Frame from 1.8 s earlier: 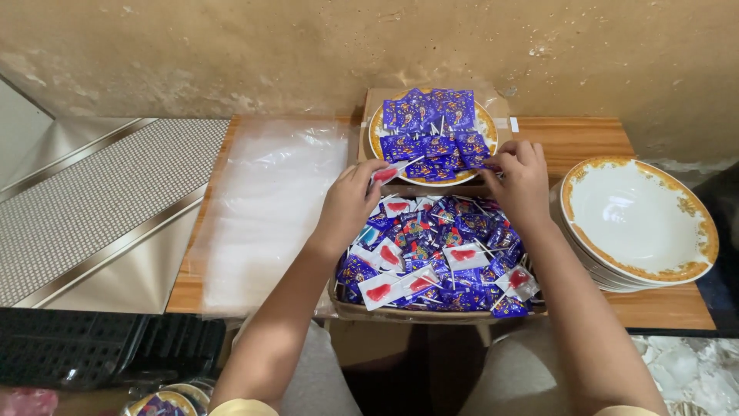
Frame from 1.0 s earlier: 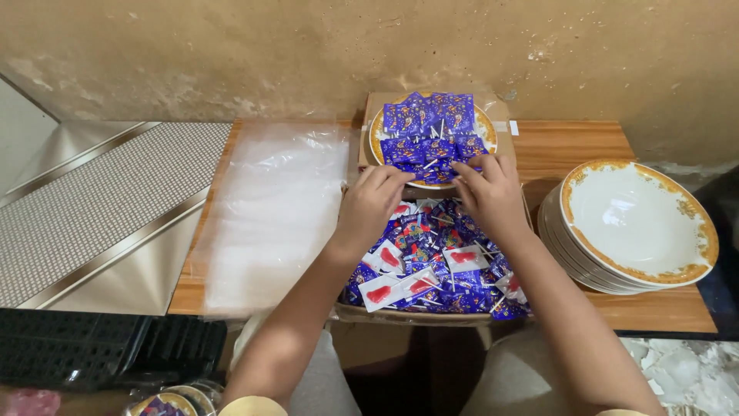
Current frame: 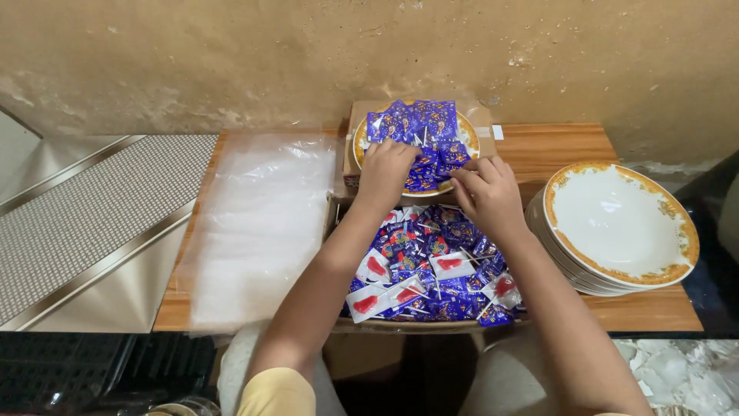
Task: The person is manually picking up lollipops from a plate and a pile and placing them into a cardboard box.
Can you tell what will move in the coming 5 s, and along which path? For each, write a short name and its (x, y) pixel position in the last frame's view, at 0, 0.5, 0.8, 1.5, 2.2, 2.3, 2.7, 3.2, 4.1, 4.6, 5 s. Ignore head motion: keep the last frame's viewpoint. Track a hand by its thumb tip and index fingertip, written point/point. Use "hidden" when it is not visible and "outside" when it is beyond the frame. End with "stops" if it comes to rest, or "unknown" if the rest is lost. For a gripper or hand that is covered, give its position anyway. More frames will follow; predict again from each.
red lollipop in purple and clear wrapper: (418, 159) (405, 169) (405, 169) hidden hidden hidden hidden hidden hidden hidden hidden
purple wrapped lollipop: hidden hidden hidden hidden hidden (434, 220) (455, 174) (455, 148) (394, 151) (384, 161) (384, 161)
red lollipop in purple and clear wrapper: hidden hidden hidden hidden (377, 241) (377, 235) (384, 243) (378, 233) (388, 234) (394, 206) (415, 174)
left hand: (413, 156)/(420, 154) (396, 180)/(401, 165) (371, 226)/(375, 223) (350, 219)/(348, 209) (351, 231)/(358, 226) (349, 233)/(355, 233) (362, 231)/(362, 232) (356, 225)/(356, 226) (368, 221)/(371, 221) (379, 211)/(381, 207) (378, 206)/(374, 199)
right hand: (452, 178)/(453, 175) (457, 179)/(459, 175) (447, 214)/(443, 209) (439, 232)/(440, 228) (447, 238)/(444, 234) (455, 236)/(449, 233) (492, 180)/(488, 176) (490, 157)/(490, 156) (406, 149)/(406, 148) (401, 206)/(393, 198) (404, 198)/(400, 189)

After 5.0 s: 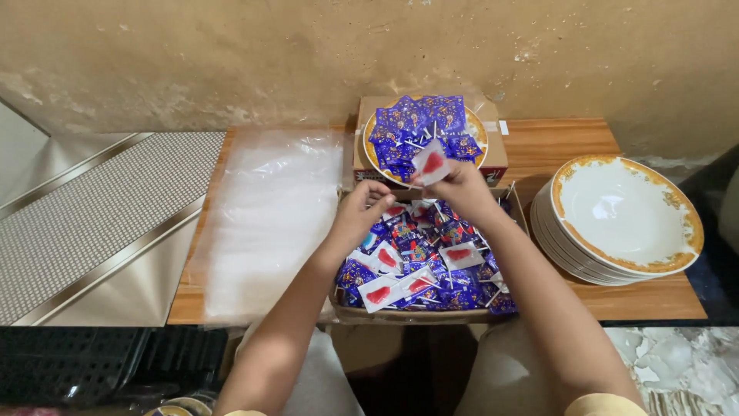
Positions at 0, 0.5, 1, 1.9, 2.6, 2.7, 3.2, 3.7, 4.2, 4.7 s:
red lollipop in purple and clear wrapper: (431, 164) (415, 154) (416, 148) (418, 148) (418, 148) (418, 148) (418, 148) hidden hidden hidden
purple wrapped lollipop: hidden hidden hidden hidden hidden (473, 213) (467, 176) (446, 158) (451, 144) (454, 151)
purple wrapped lollipop: hidden hidden hidden hidden (421, 255) (421, 256) (422, 245) (419, 227) (412, 215) (414, 193)
red lollipop in purple and clear wrapper: (460, 255) (460, 255) (460, 255) hidden (455, 234) stops
left hand: (392, 198)/(387, 191) (379, 195)/(379, 187) (370, 202)/(374, 193) (456, 297)/(463, 281) (394, 236)/(396, 233) (393, 236)/(394, 235) (394, 222)/(392, 222) (384, 211)/(384, 210) (376, 203)/(376, 202) (377, 194)/(377, 194)
right hand: (418, 189)/(414, 180) (442, 160)/(443, 162) (444, 150)/(447, 145) (504, 235)/(503, 226) (473, 223)/(471, 222) (481, 218)/(479, 216) (495, 186)/(495, 183) (469, 155)/(467, 158) (475, 153)/(477, 153) (468, 155)/(471, 152)

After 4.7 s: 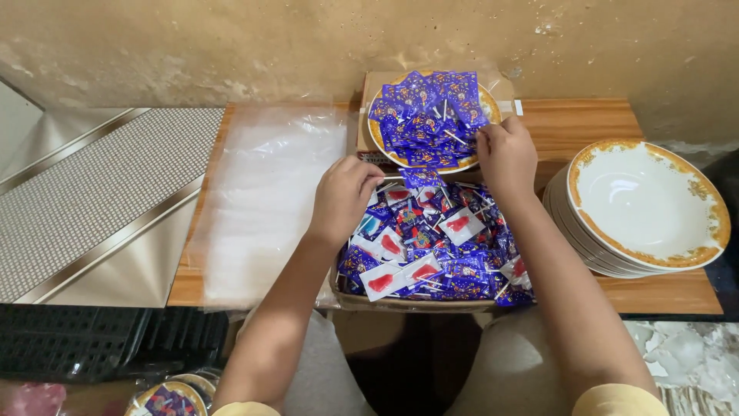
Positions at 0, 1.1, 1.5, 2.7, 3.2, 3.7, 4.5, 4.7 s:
purple wrapped lollipop: (420, 177) (422, 153) (428, 135) (424, 129) (424, 129) (424, 129) hidden hidden
red lollipop in purple and clear wrapper: (461, 225) (461, 225) (461, 225) (461, 225) (459, 225) (443, 190) (424, 121) (420, 117)
red lollipop in purple and clear wrapper: (381, 281) (381, 281) (381, 281) (381, 281) (381, 281) (381, 281) (398, 254) (400, 246)
left hand: (381, 177)/(381, 177) (419, 189)/(426, 184) (402, 184)/(408, 166) (396, 196)/(400, 192) (401, 264)/(401, 257) (409, 274)/(407, 261) (415, 248)/(416, 244) (411, 241)/(415, 235)
right hand: (480, 137)/(483, 133) (415, 177)/(419, 189) (457, 151)/(458, 152) (468, 177)/(464, 173) (483, 218)/(480, 215) (468, 205)/(467, 200) (449, 137)/(446, 134) (443, 131)/(442, 129)

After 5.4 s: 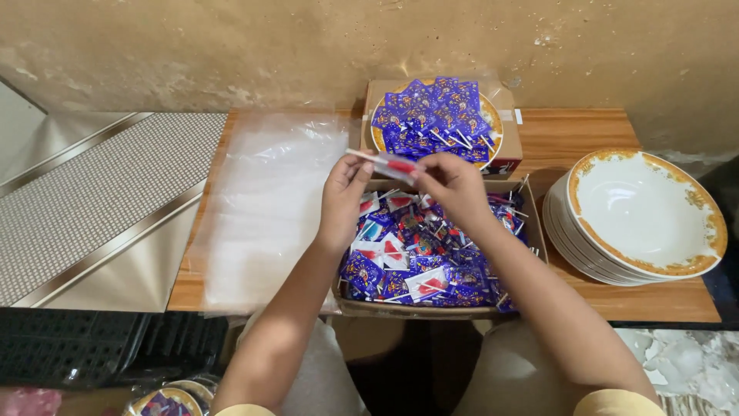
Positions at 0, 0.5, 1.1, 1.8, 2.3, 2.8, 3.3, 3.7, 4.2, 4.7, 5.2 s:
clear plastic bag: (450, 98) (450, 98) (450, 98) (443, 96) (439, 96) (429, 92) stops
red lollipop in purple and clear wrapper: (396, 166) (417, 144) (403, 146) hidden hidden hidden hidden hidden hidden hidden hidden
purple and red wrapped lollipop: hidden hidden hidden hidden hidden hidden hidden (403, 209) (386, 184) (395, 200) (395, 209)
purple and red wrapped lollipop: hidden hidden hidden hidden hidden hidden hidden (461, 210) (451, 179) (462, 208) hidden
left hand: (371, 161)/(373, 151) (362, 172)/(363, 154) (360, 173)/(362, 155) (390, 158)/(362, 125) (402, 169)/(363, 126) (368, 159)/(351, 136) (401, 224)/(405, 204) (400, 213)/(404, 189) (376, 178)/(377, 169) (387, 194)/(391, 182) (408, 257)/(408, 257)
right hand: (412, 179)/(415, 169) (436, 149)/(436, 148) (411, 145)/(412, 149) (503, 122)/(518, 101) (491, 145)/(494, 131) (486, 143)/(487, 143) (447, 240)/(467, 231) (469, 219)/(466, 209) (460, 173)/(457, 171) (465, 204)/(463, 204) (429, 268)/(426, 262)

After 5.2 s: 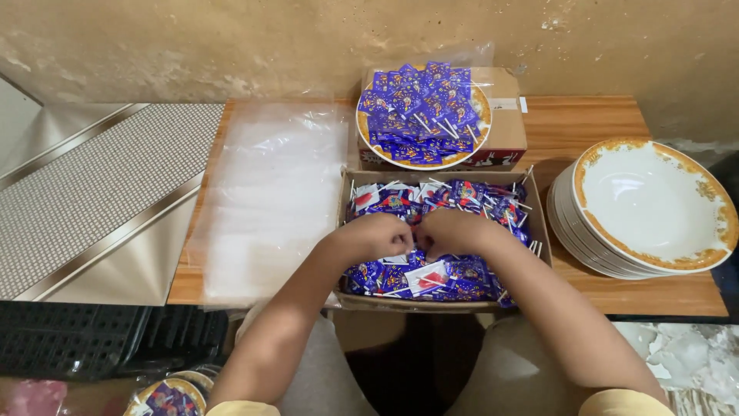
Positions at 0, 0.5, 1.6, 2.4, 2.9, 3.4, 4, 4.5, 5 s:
gold-rimmed plate of purple lollipops: (423, 118) (423, 118) (423, 118) (423, 118) (423, 118) (423, 118) (423, 118) (427, 116) (443, 110)
clear plastic bag: (431, 81) (431, 81) (431, 81) (431, 81) (431, 81) (431, 81) (431, 81) (429, 91) (439, 101)
purple wrapped lollipop: (420, 239) (459, 175) (445, 148) (441, 149) (436, 149) (439, 148) (439, 148) hidden hidden
purple wrapped lollipop: (397, 254) (403, 239) (395, 169) (414, 163) (409, 153) (409, 150) (409, 150) hidden hidden
left hand: (409, 251)/(409, 251) (397, 233)/(397, 230) (391, 177)/(397, 168) (414, 173)/(417, 171) (408, 159)/(414, 158) (417, 181)/(416, 149) (358, 147)/(334, 124) (363, 138)/(356, 125) (379, 148)/(381, 142)
right hand: (430, 262)/(427, 256) (468, 165)/(458, 164) (443, 161)/(450, 150) (445, 157)/(450, 151) (445, 158)/(447, 152) (437, 173)/(431, 149) (485, 142)/(497, 140) (458, 147)/(464, 141) (470, 143)/(474, 135)

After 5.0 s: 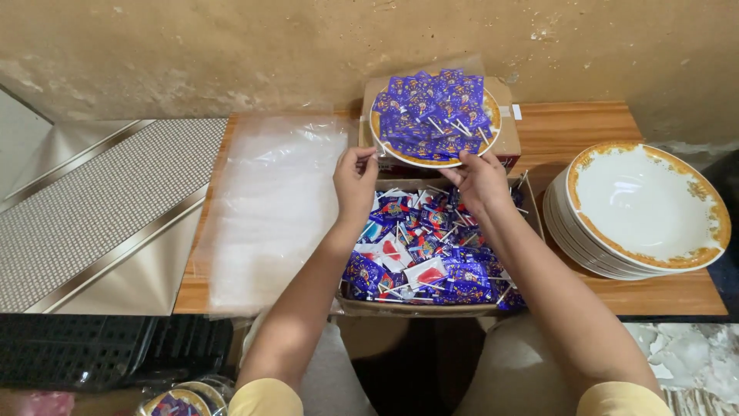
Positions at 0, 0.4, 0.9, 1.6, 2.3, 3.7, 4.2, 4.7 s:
clear plastic bag: (430, 111) (431, 133) (425, 167) (432, 182) (440, 186) (439, 196) (437, 193) (433, 184)
left hand: (374, 157)/(376, 151) (387, 177)/(391, 170) (364, 219)/(366, 217) (344, 202)/(349, 193) (373, 192)/(362, 179) (373, 252)/(368, 234) (365, 212)/(368, 209) (375, 177)/(383, 184)
right hand: (463, 151)/(467, 142) (465, 152)/(469, 142) (455, 150)/(462, 142) (421, 243)/(403, 224) (516, 206)/(515, 205) (518, 248)/(514, 247) (518, 184)/(523, 203) (499, 177)/(507, 192)

